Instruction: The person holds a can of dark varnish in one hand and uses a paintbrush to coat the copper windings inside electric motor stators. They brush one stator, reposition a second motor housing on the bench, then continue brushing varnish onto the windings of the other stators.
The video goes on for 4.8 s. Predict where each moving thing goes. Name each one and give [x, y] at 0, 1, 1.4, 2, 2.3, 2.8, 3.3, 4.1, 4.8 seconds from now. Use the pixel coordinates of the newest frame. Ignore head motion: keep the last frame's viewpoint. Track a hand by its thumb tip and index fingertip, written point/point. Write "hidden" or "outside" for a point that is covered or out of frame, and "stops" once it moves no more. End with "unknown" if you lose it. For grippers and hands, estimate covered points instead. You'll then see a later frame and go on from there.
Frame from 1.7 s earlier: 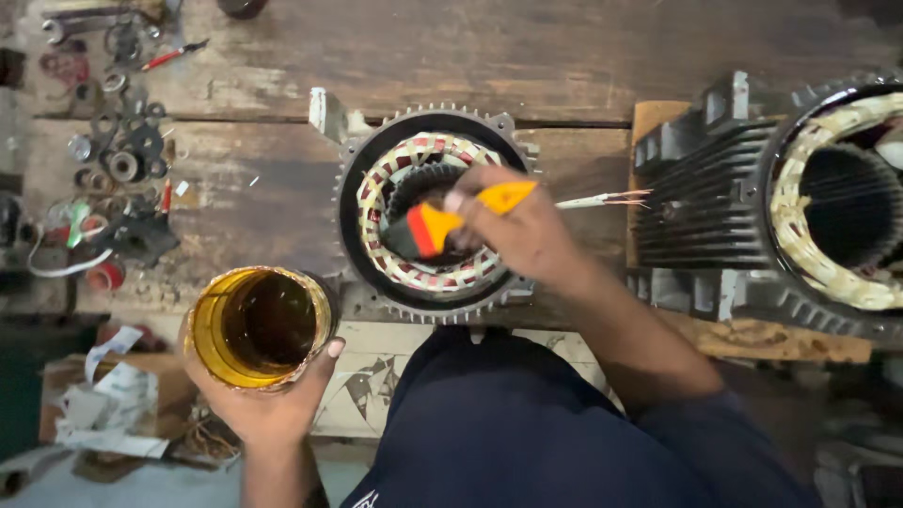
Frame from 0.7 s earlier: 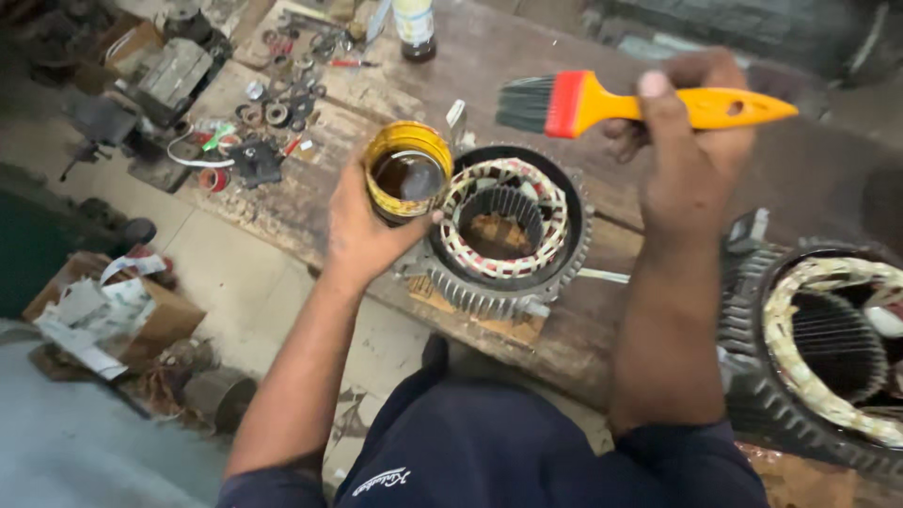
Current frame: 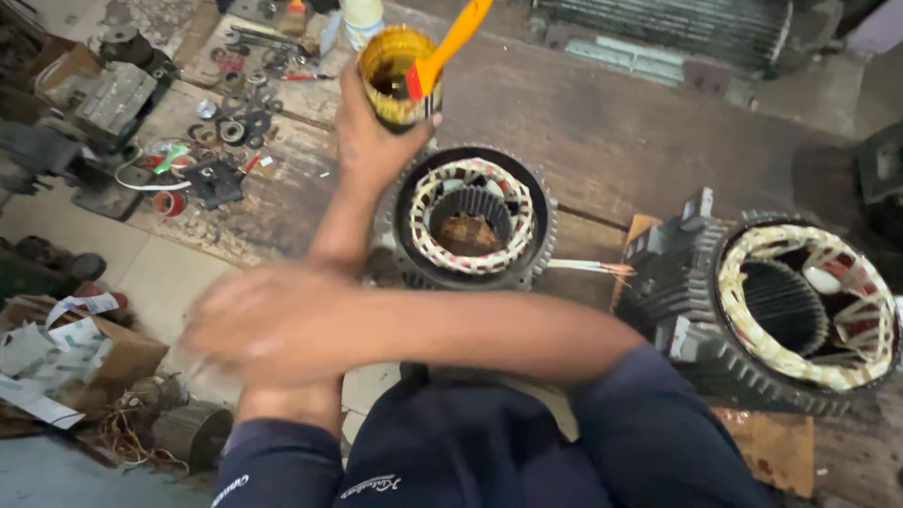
yellow varnish can: [399, 78] [437, 74] [450, 84] [430, 140] [422, 160] [408, 165] [413, 162] [383, 153] [352, 164]
paintbrush with orange handle and red band: [435, 59] [463, 57] [473, 66] [467, 132] [470, 142] [459, 167] [524, 187] [568, 234] [531, 290]
left hand: [436, 118]/[363, 51] [469, 105]/[402, 44] [480, 114]/[414, 50] [451, 189]/[404, 104] [429, 205]/[405, 110] [400, 206]/[396, 111] [398, 205]/[399, 110] [392, 197]/[364, 104] [371, 206]/[340, 122]
right hand: [221, 377]/[185, 350] [237, 478]/[261, 429] [239, 482]/[258, 441] [474, 118]/[487, 88] [487, 127]/[492, 128] [465, 167]/[475, 158] [548, 184]/[564, 179] [610, 233]/[611, 228] [560, 290]/[561, 281]

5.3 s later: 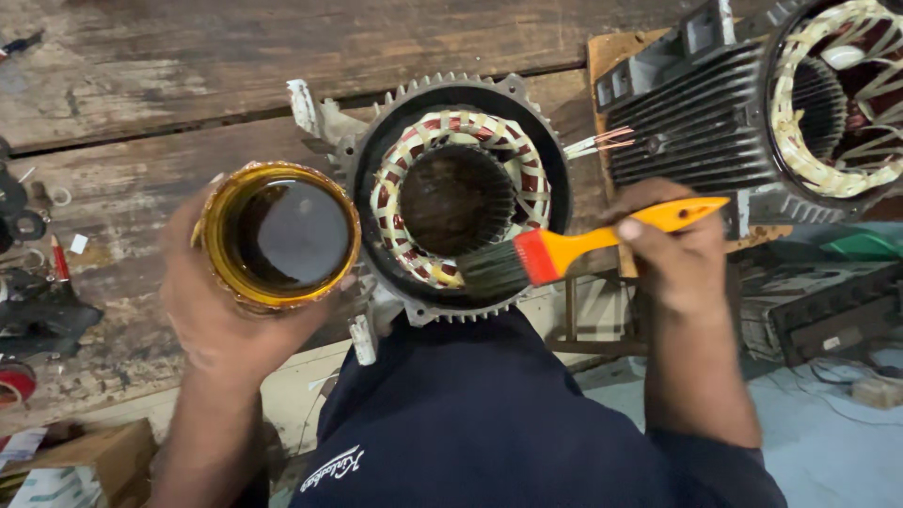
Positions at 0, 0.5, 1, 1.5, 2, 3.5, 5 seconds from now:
yellow varnish can: [279, 237] [274, 237] [287, 216] [291, 211] [266, 228] [246, 237] [287, 259]
paintbrush with orange handle and red band: [581, 244] [645, 255] [633, 318] [653, 258] [635, 251] [607, 162] [600, 158]
left hand: [339, 271]/[207, 188] [339, 274]/[207, 192] [348, 259]/[225, 163] [350, 256]/[235, 159] [326, 264]/[207, 180] [311, 276]/[184, 184] [357, 297]/[225, 207]
right hand: [628, 223]/[625, 213] [688, 244]/[689, 239] [670, 382]/[690, 337] [703, 276]/[705, 264] [670, 255]/[687, 246] [630, 157]/[639, 142] [620, 165]/[628, 148]

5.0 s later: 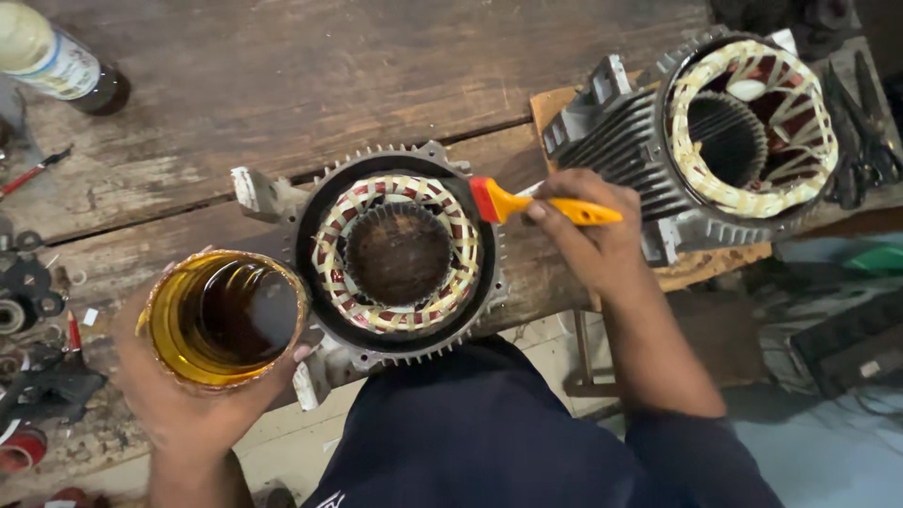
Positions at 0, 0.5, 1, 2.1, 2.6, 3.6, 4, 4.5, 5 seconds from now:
yellow varnish can: [227, 317] [218, 343] [216, 325] [209, 329] [203, 342] [213, 327] [222, 313] [240, 289] [248, 270]
paintbrush with orange handle and red band: [518, 205] [483, 152] [508, 99] [427, 132] [366, 106] [427, 229] [418, 207] [457, 154] [330, 223]
left hand: [297, 348]/[169, 278] [289, 367]/[171, 307] [276, 355]/[151, 289] [267, 363]/[140, 292] [267, 368]/[130, 312] [276, 352]/[143, 285] [285, 341]/[155, 273] [295, 324]/[173, 248] [297, 305]/[175, 230]
right hand: [536, 209]/[542, 194] [510, 136]/[512, 129] [528, 63]/[528, 60] [449, 116]/[436, 100] [375, 84]/[363, 66] [454, 246]/[438, 226] [452, 234]/[436, 215] [474, 138]/[485, 120] [352, 201]/[375, 164]

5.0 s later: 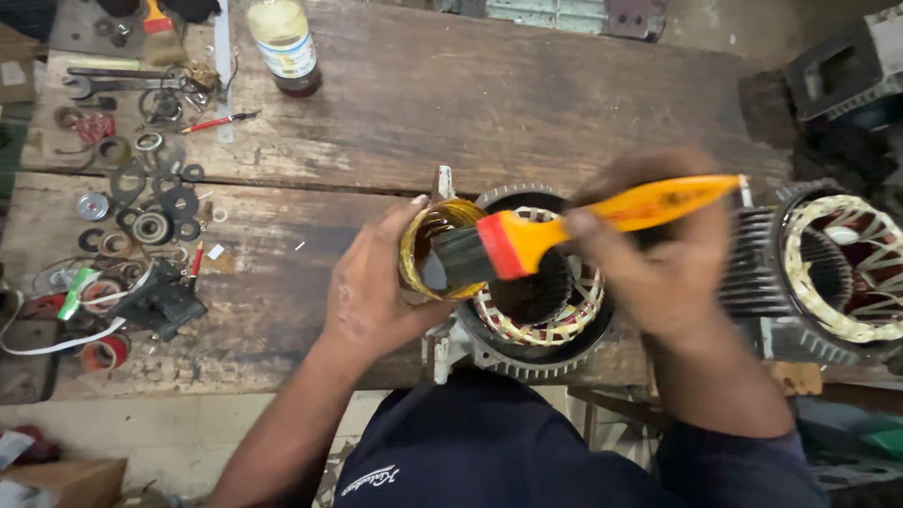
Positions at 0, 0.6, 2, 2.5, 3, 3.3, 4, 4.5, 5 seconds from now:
yellow varnish can: [443, 251] [433, 249] [385, 255] [381, 258] [384, 262] [381, 264] [378, 271] [374, 275] [360, 276]
paintbrush with orange handle and red band: [557, 231] [549, 219] [589, 263] [575, 281] [527, 280] [593, 324] [611, 283] [595, 232] [614, 286]
left hand: [457, 295]/[417, 201] [441, 284]/[394, 205] [402, 296]/[347, 219] [403, 293]/[343, 221] [406, 298]/[344, 224] [403, 300]/[344, 226] [406, 305]/[342, 233] [403, 309]/[335, 240] [393, 311]/[331, 238]
right hand: [585, 220]/[623, 198] [568, 203]/[602, 189] [618, 249]/[626, 239] [595, 271]/[611, 261] [541, 280]/[554, 269] [613, 320]/[616, 303] [647, 279]/[651, 268] [626, 223]/[641, 211] [643, 314]/[639, 293]

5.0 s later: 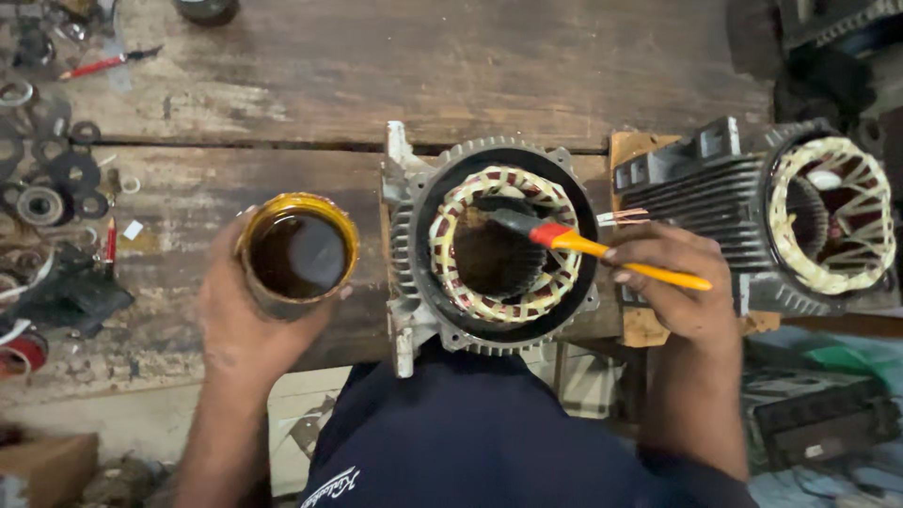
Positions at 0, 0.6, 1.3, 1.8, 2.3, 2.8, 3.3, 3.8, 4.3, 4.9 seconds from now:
yellow varnish can: [298, 253] [302, 301] [369, 308] [447, 263] [423, 254] [425, 246] [376, 235] [379, 244] [393, 237] [413, 240]
paintbrush with orange handle and red band: [587, 247] [516, 228] [516, 211] [517, 227] [522, 181] [608, 127] [604, 172] [539, 208] [536, 222] [562, 218]
left hand: [343, 289]/[255, 211] [359, 330]/[251, 270] [422, 329]/[315, 281] [462, 300]/[397, 223] [440, 291]/[368, 215] [437, 290]/[365, 210] [426, 264]/[310, 211] [431, 265]/[320, 232] [443, 262]/[331, 223] [458, 268]/[349, 223]
right hand: [616, 277]/[613, 255] [545, 253]/[535, 234] [542, 231]/[531, 217] [536, 227]/[529, 195] [549, 161]/[550, 133] [646, 99]/[654, 77] [654, 174]/[644, 156] [559, 229]/[551, 208] [552, 256]/[544, 236] [570, 252]/[563, 231]

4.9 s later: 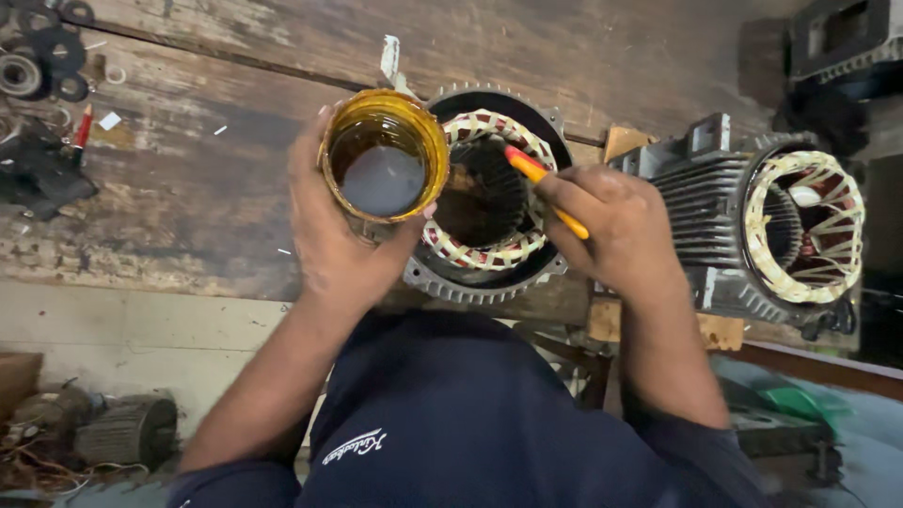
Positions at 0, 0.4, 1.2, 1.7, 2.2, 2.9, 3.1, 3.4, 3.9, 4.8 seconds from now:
yellow varnish can: [384, 159] [382, 156] [380, 130] [404, 115] [454, 147] [458, 148] [461, 149] [421, 129] [337, 92] [330, 104]
paintbrush with orange handle and red band: [540, 176] [536, 175] [545, 185] [651, 157] [542, 143] [660, 155] [700, 171] [700, 212] [588, 209] [541, 213]
left hand: [427, 203]/[318, 122] [425, 204]/[320, 110] [410, 186]/[316, 72] [419, 178]/[348, 43] [453, 197]/[423, 60] [437, 204]/[433, 71] [436, 206]/[434, 70] [416, 186]/[381, 44] [367, 153]/[281, 16] [352, 172]/[282, 26]
right hand: [543, 214]/[539, 188] [546, 206]/[547, 178] [532, 192]/[553, 172] [679, 145]/[699, 136] [574, 136]/[585, 120] [722, 143]/[723, 146] [784, 171]/[783, 169] [776, 216]/[770, 212] [596, 215]/[610, 194] [529, 189]/[554, 194]

